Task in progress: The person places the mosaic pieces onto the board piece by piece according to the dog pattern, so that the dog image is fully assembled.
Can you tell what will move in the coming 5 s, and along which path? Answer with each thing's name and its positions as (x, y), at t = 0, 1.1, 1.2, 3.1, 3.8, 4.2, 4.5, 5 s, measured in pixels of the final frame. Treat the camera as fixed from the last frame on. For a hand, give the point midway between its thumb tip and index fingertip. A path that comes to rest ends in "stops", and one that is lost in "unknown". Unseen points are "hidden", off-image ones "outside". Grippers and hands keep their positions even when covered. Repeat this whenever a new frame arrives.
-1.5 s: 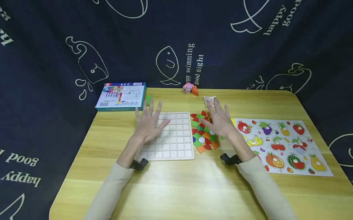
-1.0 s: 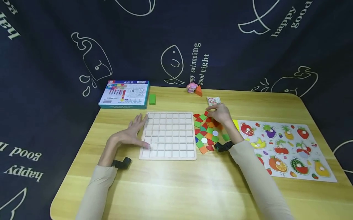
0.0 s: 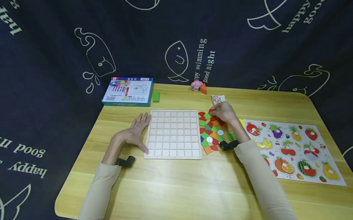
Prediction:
red quarter-circle tile: (211, 111) (173, 114) (173, 114) hidden (174, 114) stops
red quarter-circle tile: hidden (213, 117) (213, 117) (213, 117) (213, 116) (213, 116) (213, 116) (202, 112)
right hand: (214, 112) (176, 114) (176, 114) (172, 114) (196, 110) (216, 115) (215, 116) (203, 114)

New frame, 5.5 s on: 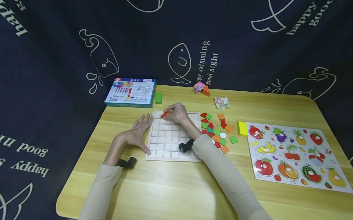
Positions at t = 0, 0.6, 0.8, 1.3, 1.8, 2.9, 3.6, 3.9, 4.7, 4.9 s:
red quarter-circle tile: (204, 115) (204, 115) (204, 115) (204, 115) (209, 116) (180, 116) (157, 121) stops

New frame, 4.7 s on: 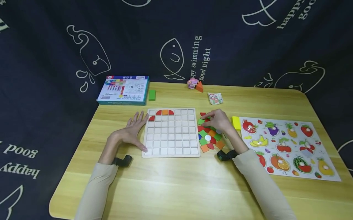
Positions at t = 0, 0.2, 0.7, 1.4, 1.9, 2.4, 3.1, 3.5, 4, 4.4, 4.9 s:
green square tile: (201, 122) (201, 121) (166, 123) (150, 124) stops
red quarter-circle tile: (202, 114) (202, 114) (202, 114) (202, 114) (202, 114) (203, 114) (200, 115) (195, 113) (152, 129) stops
right hand: (204, 122) (205, 122) (169, 124) (154, 124) (199, 114) (206, 115) (203, 116) (196, 115) (155, 132) (152, 131) (151, 132)

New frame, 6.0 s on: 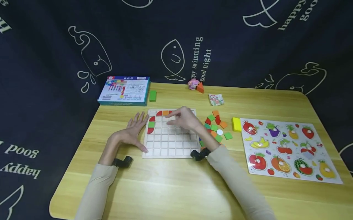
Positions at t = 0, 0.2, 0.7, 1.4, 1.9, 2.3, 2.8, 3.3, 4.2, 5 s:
round white eye tile: (220, 132) (220, 132) (220, 132) (220, 132) (220, 132) (220, 131) (219, 131) (221, 128) (163, 118) (159, 119)
right hand: (170, 122) (202, 117) (214, 118) (220, 114) (220, 120) (223, 132) (221, 132) (224, 128) (166, 120) (161, 118)

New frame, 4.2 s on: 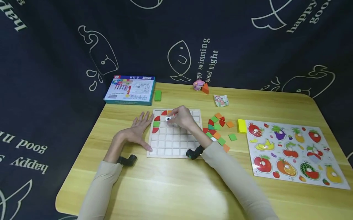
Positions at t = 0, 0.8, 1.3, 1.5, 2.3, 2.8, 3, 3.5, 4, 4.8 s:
red quarter-circle tile: (222, 123) (222, 123) (222, 123) (222, 123) (221, 123) (220, 123) (221, 122) (171, 123) (164, 124) (164, 124)
right hand: (171, 120) (166, 118) (186, 118) (216, 117) (226, 124) (223, 123) (224, 122) (176, 124) (166, 124) (202, 123)

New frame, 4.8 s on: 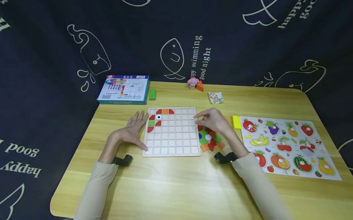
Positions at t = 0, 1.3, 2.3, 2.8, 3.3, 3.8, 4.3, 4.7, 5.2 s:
red quarter-circle tile: (200, 128) (203, 126) (204, 120) (163, 126) (160, 128) stops
right hand: (196, 121) (206, 125) (205, 121) (167, 128) (162, 129) (161, 130) (163, 130) (196, 117) (222, 121)

